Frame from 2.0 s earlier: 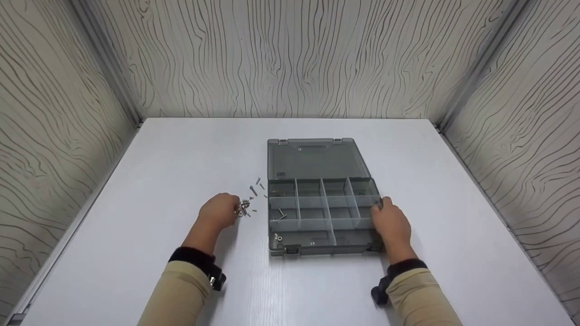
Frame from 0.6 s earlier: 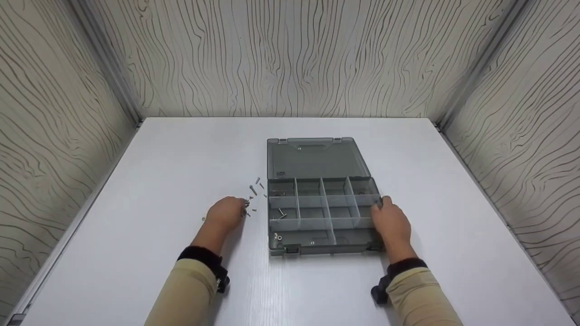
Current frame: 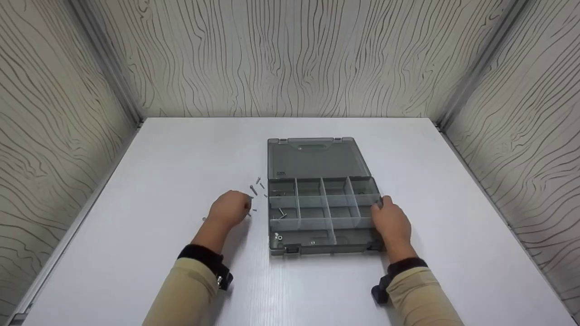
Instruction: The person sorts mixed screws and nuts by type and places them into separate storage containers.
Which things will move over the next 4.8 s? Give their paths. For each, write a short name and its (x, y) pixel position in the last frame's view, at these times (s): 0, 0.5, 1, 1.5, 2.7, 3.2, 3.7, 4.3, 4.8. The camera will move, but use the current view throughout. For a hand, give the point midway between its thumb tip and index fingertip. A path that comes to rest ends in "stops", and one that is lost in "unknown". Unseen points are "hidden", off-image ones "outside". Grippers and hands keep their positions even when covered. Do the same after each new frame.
left hand: (255, 218) (287, 225) (287, 236) (281, 223) (250, 219) (249, 218) (251, 218) (270, 218) (283, 227)

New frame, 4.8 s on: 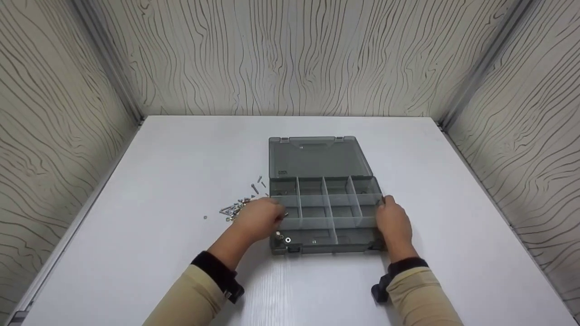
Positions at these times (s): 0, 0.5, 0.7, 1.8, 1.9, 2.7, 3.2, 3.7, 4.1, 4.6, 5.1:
left hand: (284, 226) (277, 222) (264, 214) (245, 222) (246, 223) (283, 229) (288, 240) (287, 241) (274, 222) (246, 218) (241, 226)

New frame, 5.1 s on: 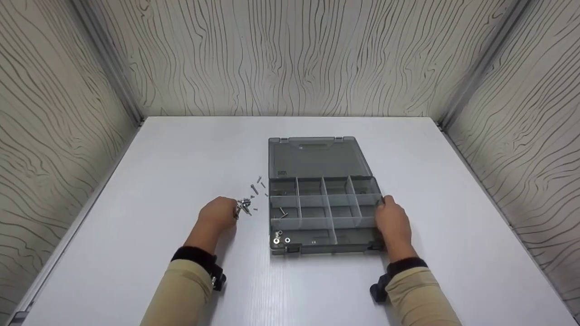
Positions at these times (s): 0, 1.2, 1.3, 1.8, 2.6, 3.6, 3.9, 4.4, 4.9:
left hand: (241, 226) (244, 225) (244, 225) (257, 226) (287, 239) (273, 220) (254, 214) (244, 221) (245, 221)

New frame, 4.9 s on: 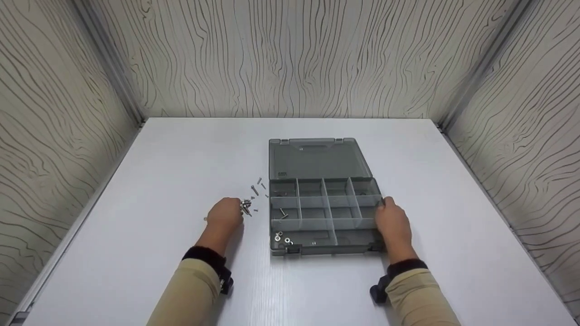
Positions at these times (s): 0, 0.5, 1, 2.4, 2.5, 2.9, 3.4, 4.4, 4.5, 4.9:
dark steel bolt: hidden (251, 207) (279, 207) (279, 218) stops
steel bolt: hidden hidden hidden hidden hidden hidden hidden (248, 204) (249, 202) (259, 194)
left hand: (245, 222) (257, 217) (284, 219) (253, 215) (253, 216) (255, 219) (255, 216) (253, 212) (253, 210) (266, 202)

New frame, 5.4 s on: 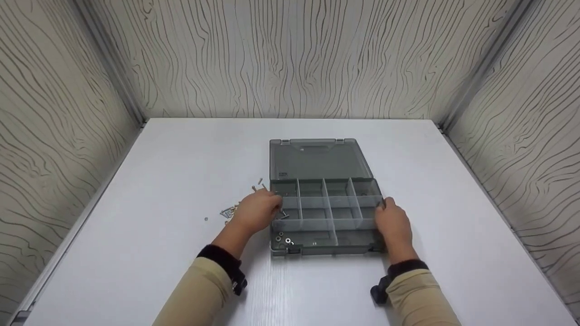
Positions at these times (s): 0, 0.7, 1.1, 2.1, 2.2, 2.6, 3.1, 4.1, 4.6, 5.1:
long silver screw: hidden hidden hidden hidden hidden (251, 206) (267, 200) (282, 211) (293, 219) (293, 219)
left hand: (284, 215) (284, 217) (264, 207) (250, 223) (250, 225) (254, 215) (275, 208) (281, 216) (260, 218) (261, 222)

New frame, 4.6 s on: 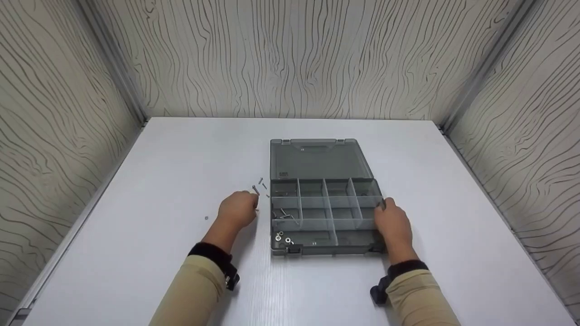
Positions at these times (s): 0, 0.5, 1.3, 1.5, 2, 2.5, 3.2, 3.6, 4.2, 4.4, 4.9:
tiny screw: hidden hidden (256, 210) (260, 200) (272, 188) (274, 190) hidden hidden hidden hidden hidden
tiny screw: hidden hidden hidden hidden hidden hidden hidden hidden (258, 209) (258, 206) (268, 188)
left hand: (260, 217) (261, 221) (261, 219) (264, 209) (280, 197) (281, 202) (268, 203) (264, 217) (265, 213) (264, 212) (277, 196)

